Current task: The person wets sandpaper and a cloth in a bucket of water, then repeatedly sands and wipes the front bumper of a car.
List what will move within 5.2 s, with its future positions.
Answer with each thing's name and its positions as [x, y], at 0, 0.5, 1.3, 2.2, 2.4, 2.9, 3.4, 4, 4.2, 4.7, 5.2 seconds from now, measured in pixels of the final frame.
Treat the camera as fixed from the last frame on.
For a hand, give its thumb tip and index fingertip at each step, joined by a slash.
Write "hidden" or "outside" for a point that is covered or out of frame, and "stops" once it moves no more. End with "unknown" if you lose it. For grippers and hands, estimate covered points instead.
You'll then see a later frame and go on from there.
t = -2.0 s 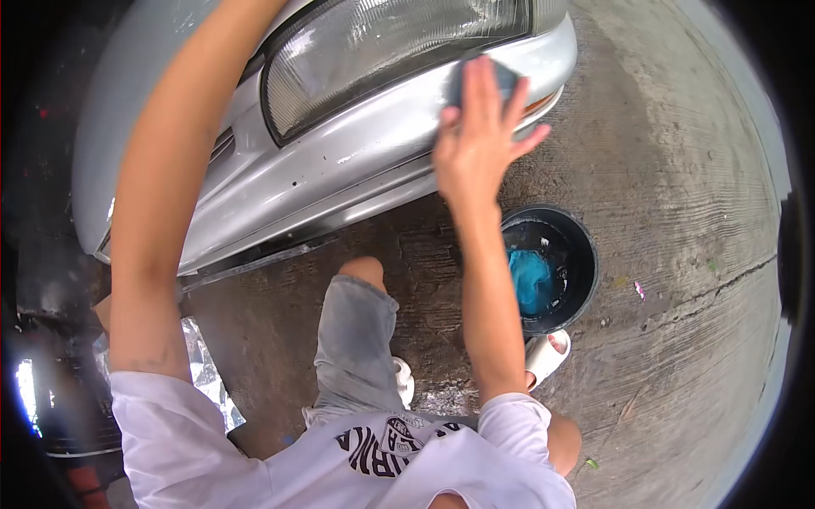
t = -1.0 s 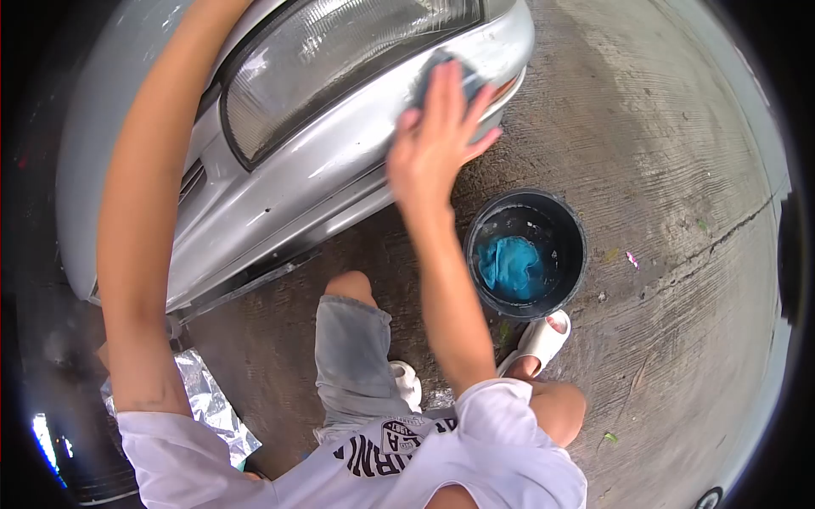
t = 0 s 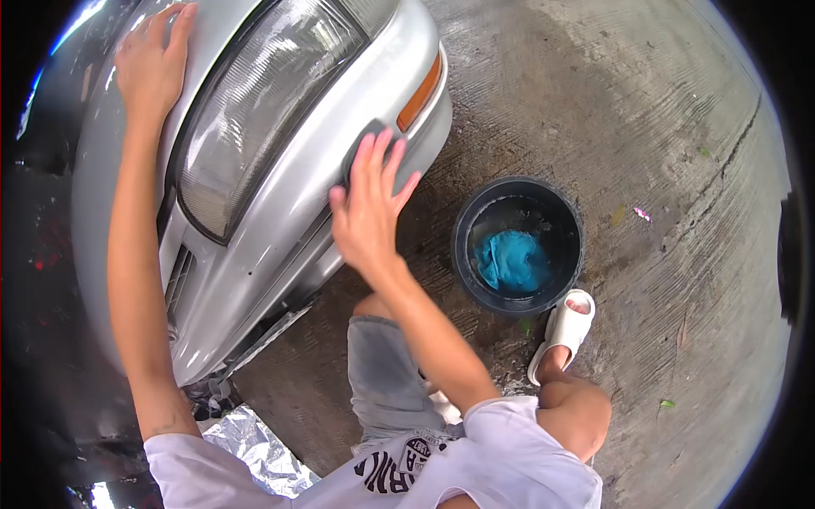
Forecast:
dark gray sandpaper: [367, 150] [409, 70] [362, 127] [312, 171] [393, 70] [363, 123] [404, 87] [423, 52] [429, 42] [414, 72] [431, 41]
left hand: [187, 18]/[176, 5] [188, 16]/[176, 4] [185, 17]/[170, 21] [176, 28]/[164, 20] [177, 30]/[166, 20] [187, 20]/[172, 12] [180, 26]/[167, 16] [178, 26]/[163, 17] unknown
right hand: [338, 172]/[378, 126] [358, 119]/[400, 72] [340, 160]/[367, 108] [319, 203]/[314, 142] [350, 132]/[368, 73] [335, 163]/[370, 110] [382, 105]/[418, 63] unknown

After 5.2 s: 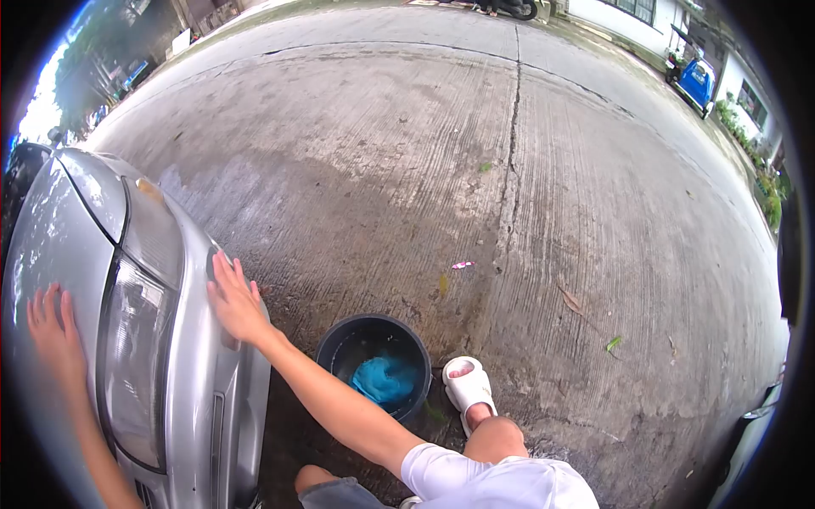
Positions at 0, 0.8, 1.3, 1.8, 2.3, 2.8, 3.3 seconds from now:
dark gray sandpaper: [215, 270] [217, 285] [200, 240] [220, 283] [210, 299] [202, 234] [211, 280]
right hand: [212, 298]/[219, 260] [206, 296]/[215, 265] [198, 266]/[208, 241] [212, 311]/[221, 273] [206, 316]/[213, 279] [201, 250]/[208, 233] [204, 301]/[211, 266]

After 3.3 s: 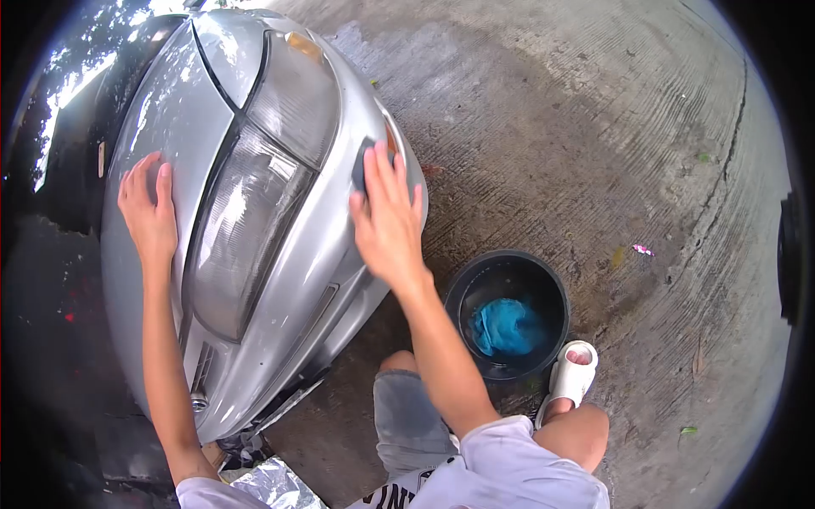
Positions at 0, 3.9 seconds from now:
dark gray sandpaper: [365, 165] [333, 184]
right hand: [349, 189]/[371, 147] [314, 220]/[341, 178]

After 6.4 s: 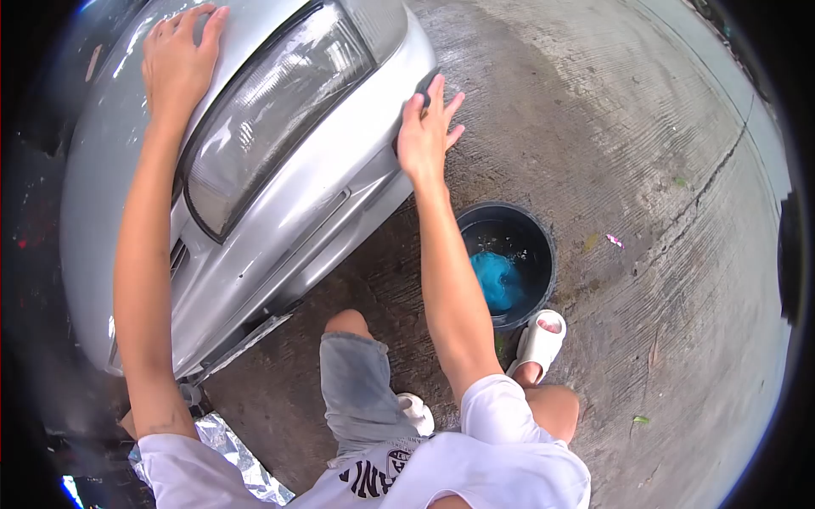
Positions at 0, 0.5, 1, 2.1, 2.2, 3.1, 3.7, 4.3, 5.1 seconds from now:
dark gray sandpaper: [429, 89] [403, 124] [429, 64] [306, 207] [394, 108] [558, 272] [521, 217] [480, 204] [477, 201]
blue cloth: [495, 280] [495, 280] [495, 280] [495, 280] [495, 280] [502, 284] [470, 223] [292, 185] [306, 179]
left hand: [222, 17]/[207, 7] [222, 16]/[208, 10] [221, 16]/[205, 10] [218, 15]/[205, 13] [216, 13]/[203, 15] [493, 298]/[496, 266] [485, 220]/[472, 206] [294, 191]/[304, 182] [321, 178]/[321, 167]
right hand: [400, 112]/[435, 88] [380, 139]/[417, 109] [417, 77]/[440, 56] [288, 248]/[301, 196] [359, 145]/[389, 104] [566, 269]/[569, 275] [517, 218]/[529, 213] [490, 203]/[498, 204] [490, 202]/[492, 207]

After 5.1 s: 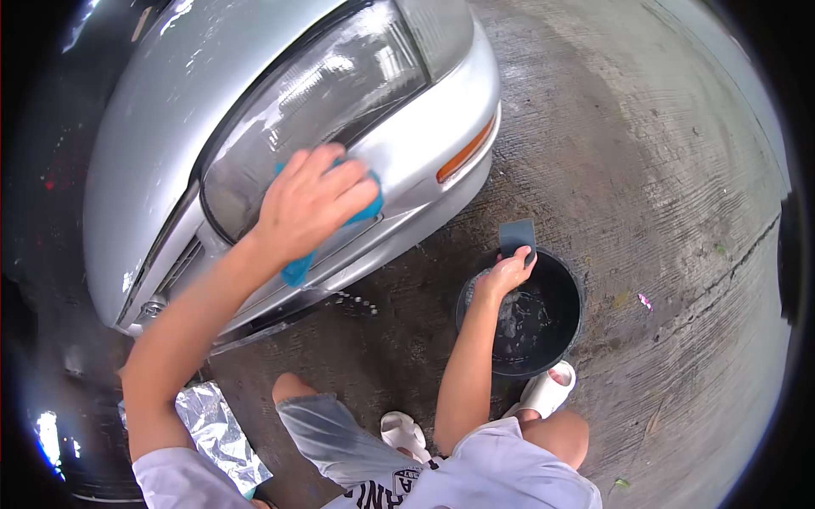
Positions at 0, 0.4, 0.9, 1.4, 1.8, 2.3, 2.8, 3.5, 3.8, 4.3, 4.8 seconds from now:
dark gray sandpaper: [517, 241] [543, 247] [552, 251] [562, 287] [542, 303] [522, 294] [518, 277] [551, 289] [514, 100] [471, 92] [479, 48]
blue cloth: [331, 210] [475, 52] [517, 125] [524, 312] [510, 334] [447, 143] [492, 31] [497, 316] [485, 311] stops
left hand: [351, 204]/[352, 192] [490, 31]/[491, 25] [521, 137]/[538, 116] [539, 328]/[536, 291] [496, 329]/[506, 319] [425, 187]/[456, 133] [494, 34]/[490, 24] [494, 301]/[503, 277] [366, 255]/[383, 194] [344, 275]/[367, 222] [344, 271]/[364, 225]
right hand: [530, 245]/[531, 248] [559, 254]/[553, 253] [565, 257]/[559, 252] [565, 296]/[559, 289] [551, 307]/[549, 299] [520, 299]/[532, 285] [515, 279]/[523, 272] [562, 287]/[565, 279] [501, 112]/[520, 91] [446, 115]/[466, 81] [477, 57]/[485, 39]

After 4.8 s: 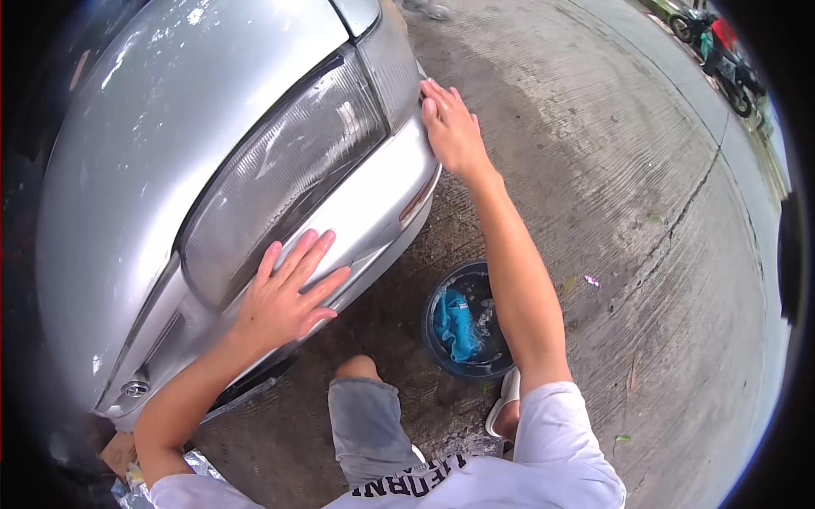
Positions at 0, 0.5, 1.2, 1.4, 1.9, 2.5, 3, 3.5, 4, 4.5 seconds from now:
dark gray sandpaper: [425, 94] [374, 202] [356, 211] [277, 284] [391, 179] [287, 292] [307, 288] [418, 202] [393, 225] [397, 253]
left hand: [331, 318]/[344, 273] [321, 309]/[333, 276] [242, 355]/[236, 334] [241, 356]/[236, 336] [246, 358]/[235, 336] [248, 371]/[234, 337] [247, 370]/[234, 338] [252, 371]/[233, 338] [256, 370]/[233, 337] [259, 368]/[234, 337]
right hand: [425, 104]/[428, 84] [341, 244]/[356, 195] [325, 253]/[343, 199] [284, 341]/[262, 296] [361, 216]/[375, 165] [281, 324]/[290, 274] [272, 329]/[298, 276] [371, 230]/[415, 200] [362, 236]/[404, 215] [391, 266]/[415, 240]

